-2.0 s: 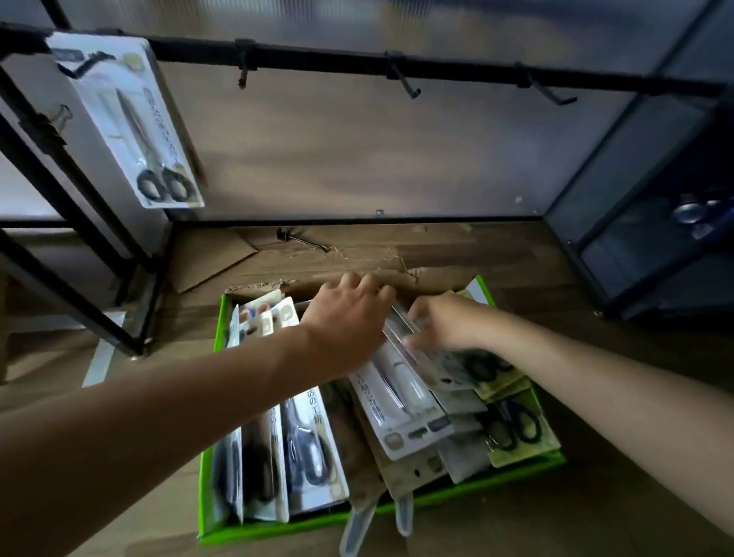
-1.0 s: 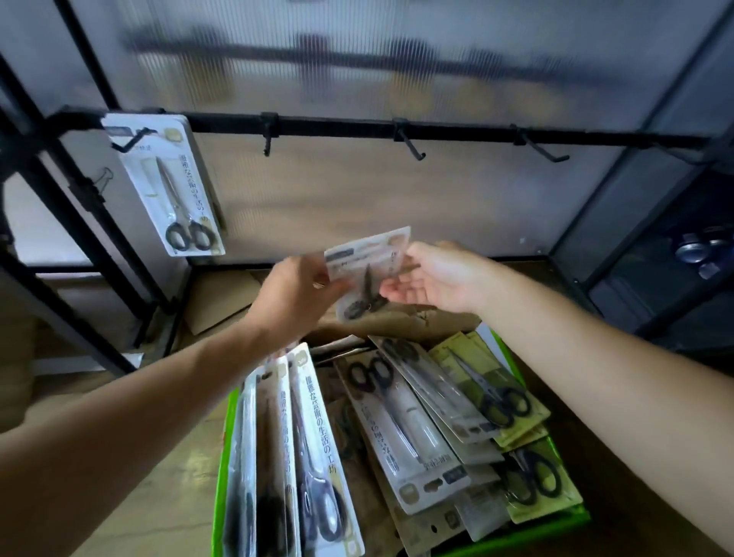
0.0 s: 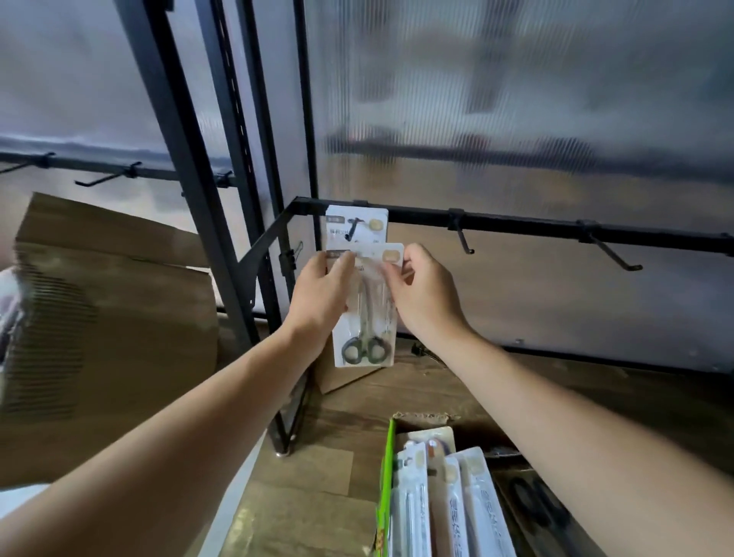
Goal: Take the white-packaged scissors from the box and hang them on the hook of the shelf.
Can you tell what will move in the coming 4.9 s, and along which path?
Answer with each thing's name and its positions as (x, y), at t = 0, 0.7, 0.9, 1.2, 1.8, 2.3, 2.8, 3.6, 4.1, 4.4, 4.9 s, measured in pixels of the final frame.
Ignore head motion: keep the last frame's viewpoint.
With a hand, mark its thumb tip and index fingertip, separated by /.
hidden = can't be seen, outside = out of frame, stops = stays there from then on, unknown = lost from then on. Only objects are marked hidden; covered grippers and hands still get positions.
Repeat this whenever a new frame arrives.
white-packaged black scissors: (365, 304) (348, 296) (351, 294) (351, 280) (356, 269) stops
white-packaged black scissors: (484, 511) (484, 511) (484, 511) (484, 511) (484, 511) (484, 511) outside (543, 518) (497, 408) (431, 350) (361, 297)
left hand: (349, 254)/(353, 254) (334, 226)/(336, 246) (335, 226)/(336, 248) (340, 216)/(333, 234) (340, 261)/(319, 273) (440, 425)/(416, 402) (471, 529)/(449, 467) (465, 487)/(452, 466) (454, 446)/(464, 444) (398, 372)/(406, 365) (344, 245)/(346, 251)
right hand: (383, 258)/(395, 275) (373, 244)/(378, 257) (370, 244)/(378, 251) (374, 233)/(388, 238) (387, 268)/(404, 264) (454, 409)/(457, 408) (484, 550)/(495, 552) (546, 477)/(549, 485) (497, 371)/(487, 371) (441, 327)/(434, 322) (377, 289)/(374, 289)

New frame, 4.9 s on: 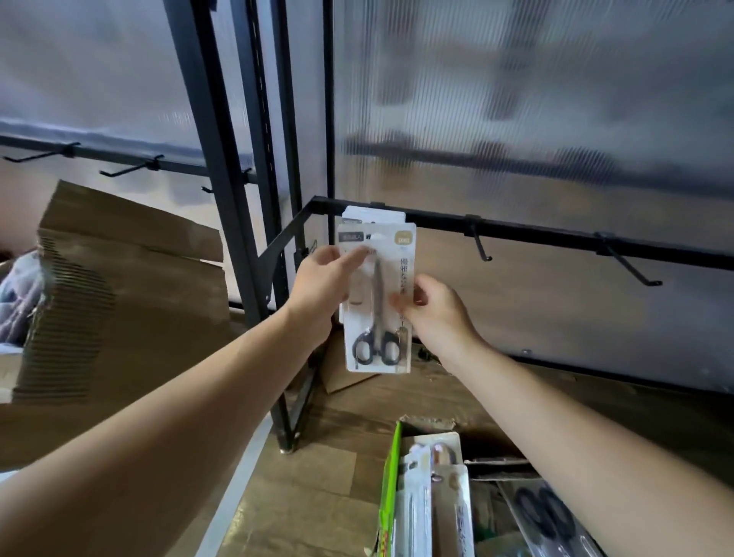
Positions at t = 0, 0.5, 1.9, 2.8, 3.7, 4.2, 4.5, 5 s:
white-packaged black scissors: (377, 299) (365, 304) (371, 275) (363, 260) stops
white-packaged black scissors: (452, 513) (452, 513) (452, 513) (452, 513) outside (507, 547) (541, 487) (484, 400)
left hand: (362, 246)/(363, 252) (353, 230)/(353, 250) (341, 274)/(332, 268) (460, 474)/(447, 428) outside/(413, 510) (457, 553)/(431, 471) (466, 506)/(440, 439) (424, 410)/(408, 363)
right hand: (392, 292)/(389, 291) (377, 291)/(379, 296) (376, 285)/(398, 282) (471, 466)/(490, 451) (445, 521)/(468, 531) (507, 467)/(516, 474) (538, 410)/(548, 425) (501, 338)/(489, 330)

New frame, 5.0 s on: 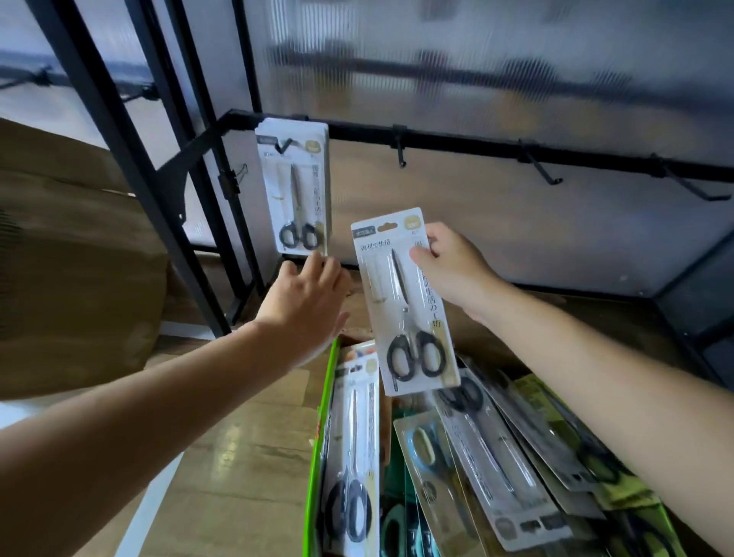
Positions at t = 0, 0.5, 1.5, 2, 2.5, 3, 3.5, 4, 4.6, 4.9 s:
white-packaged black scissors: (403, 302) (320, 245) (291, 208) (292, 195) stops
white-packaged black scissors: (352, 454) (352, 454) (352, 454) (352, 454) (352, 454) (352, 454) (350, 463) (341, 463) (354, 348) (324, 297)
left hand: (347, 315)/(333, 274) (275, 227)/(256, 188) (272, 204)/(266, 151) (283, 219)/(283, 166) (291, 259)/(293, 217) (348, 376)/(347, 324) (339, 400)/(336, 360) (337, 404)/(338, 357) (326, 308)/(325, 325) (313, 263)/(312, 268)
right hand: (416, 243)/(407, 237) (338, 197)/(336, 190) (309, 173)/(320, 166) (306, 178)/(320, 177) (315, 216)/(335, 207) (349, 350)/(377, 348) (359, 416)/(386, 437) (351, 418)/(372, 432) (370, 310)/(371, 318) (354, 266)/(346, 268)

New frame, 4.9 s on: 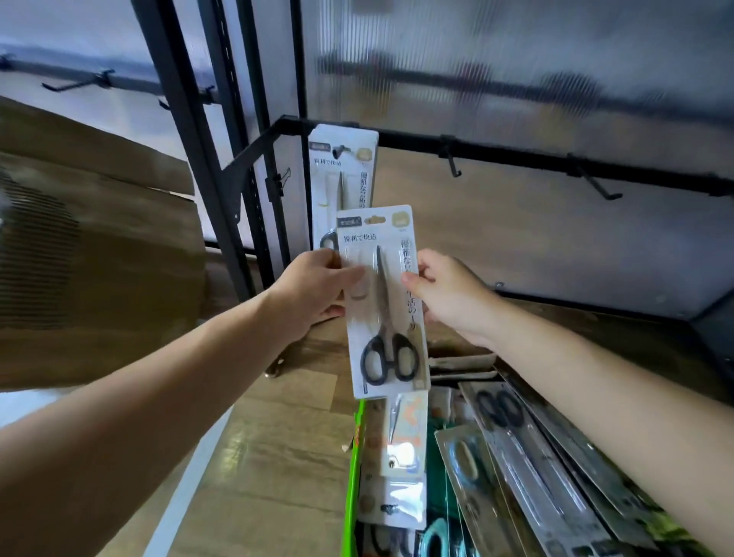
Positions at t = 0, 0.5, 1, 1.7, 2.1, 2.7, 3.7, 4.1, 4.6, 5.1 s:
white-packaged black scissors: (382, 302) (349, 236) (330, 228) (338, 210) (341, 202) stops
white-packaged black scissors: (573, 442) (573, 442) (573, 442) (573, 442) (573, 442) (573, 442) (573, 442) (568, 425) (593, 383) (551, 289)
left hand: (364, 268)/(362, 272) (335, 201)/(333, 200) (317, 177)/(319, 181) (325, 169)/(315, 175) (327, 172)/(314, 174) (326, 215)/(300, 202) (546, 408)/(543, 356) (563, 447)/(567, 394) (602, 454)/(592, 380) (532, 273)/(544, 267)
right hand: (403, 273)/(395, 275) (371, 223)/(369, 225) (351, 210)/(351, 216) (356, 203)/(362, 207) (358, 198)/(371, 199) (356, 211)/(378, 205) (548, 430)/(565, 402) (584, 446)/(581, 425) (614, 367)/(604, 370) (610, 271)/(572, 291)

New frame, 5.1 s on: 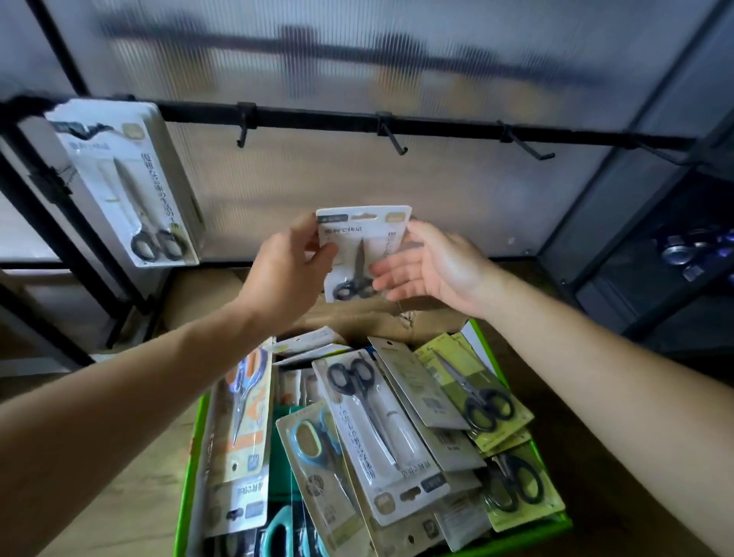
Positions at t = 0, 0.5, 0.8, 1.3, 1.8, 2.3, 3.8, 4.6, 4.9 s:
white-packaged black scissors: (361, 253) (245, 228) (182, 230) (118, 225) (136, 229) (147, 208) (134, 191) stops
white-packaged black scissors: (376, 434) (376, 434) (376, 434) (376, 434) (376, 434) (376, 434) (376, 434) (379, 437) (354, 435)
left hand: (330, 240)/(341, 232) (205, 195)/(205, 188) (125, 172)/(112, 146) (35, 144)/outside (65, 148)/(35, 137) (84, 149)/(50, 133) (344, 458)/(375, 449) (360, 443)/(375, 440) (349, 412)/(370, 407)
right hand: (403, 226)/(379, 251) (270, 204)/(279, 206) (187, 180)/(212, 187) (111, 160)/(130, 171) (119, 161)/(137, 148) (133, 155)/(156, 151) (386, 387)/(389, 363) (392, 389)/(358, 368) (369, 386)/(351, 361)

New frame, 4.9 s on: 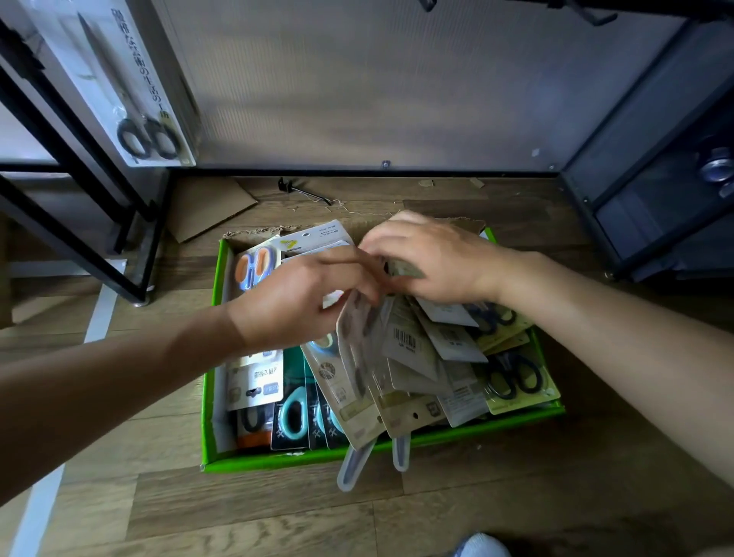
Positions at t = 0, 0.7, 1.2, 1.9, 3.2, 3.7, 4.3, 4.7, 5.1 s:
white-packaged black scissors: (365, 327) (338, 193) (267, 144) (137, 110) (111, 76) (104, 61) stops
left hand: (361, 302)/(382, 296) (333, 254)/(344, 248) (189, 83)/(177, 56) (10, 43)/outside (71, 55)/outside (219, 191)/(183, 111) (349, 300)/(350, 228) (373, 289)/(381, 237) (354, 273)/(359, 232)
right hand: (380, 282)/(362, 258) (367, 195)/(368, 191) (286, 137)/(290, 112) (133, 62)/(151, 70) (124, 55)/(156, 70) (244, 171)/(247, 129) (398, 277)/(393, 244) (429, 339)/(421, 291) (419, 244)/(427, 247)

